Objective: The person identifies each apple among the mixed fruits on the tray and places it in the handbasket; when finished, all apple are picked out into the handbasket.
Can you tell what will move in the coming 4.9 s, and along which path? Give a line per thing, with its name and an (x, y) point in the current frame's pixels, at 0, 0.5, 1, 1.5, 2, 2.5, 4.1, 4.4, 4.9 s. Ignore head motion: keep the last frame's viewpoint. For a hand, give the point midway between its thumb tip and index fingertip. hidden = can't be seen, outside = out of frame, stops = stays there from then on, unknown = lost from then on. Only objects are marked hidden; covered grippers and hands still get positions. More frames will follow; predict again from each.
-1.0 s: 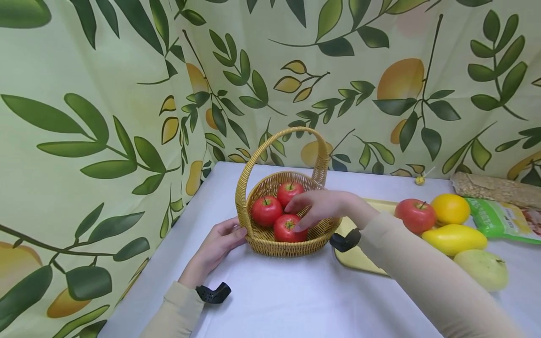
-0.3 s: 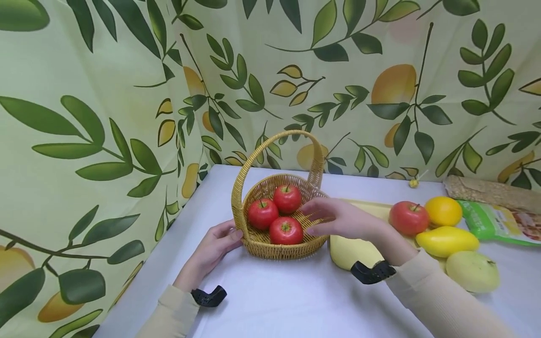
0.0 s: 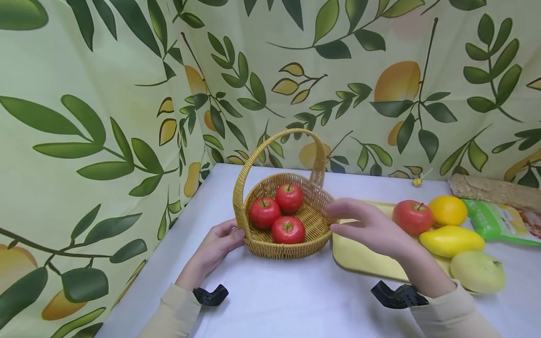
red apple: (413, 217) (413, 217) (411, 218) (410, 218) (411, 218) (404, 218) (377, 220) (372, 221) (370, 224)
right hand: (332, 221) (364, 212) (391, 204) (411, 200) (420, 203) (417, 204) (388, 212) (382, 213) (374, 218)

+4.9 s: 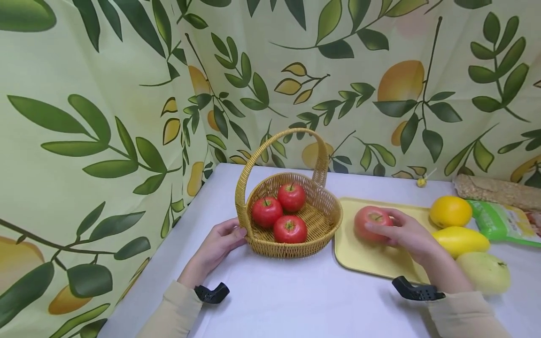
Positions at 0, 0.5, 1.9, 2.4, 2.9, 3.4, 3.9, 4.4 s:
red apple: (372, 224) (366, 213) (332, 199) (320, 203) (316, 207) (315, 209) stops
right hand: (377, 218) (374, 208) (338, 194) (321, 198) (314, 203) (313, 204) (312, 209) (312, 212)

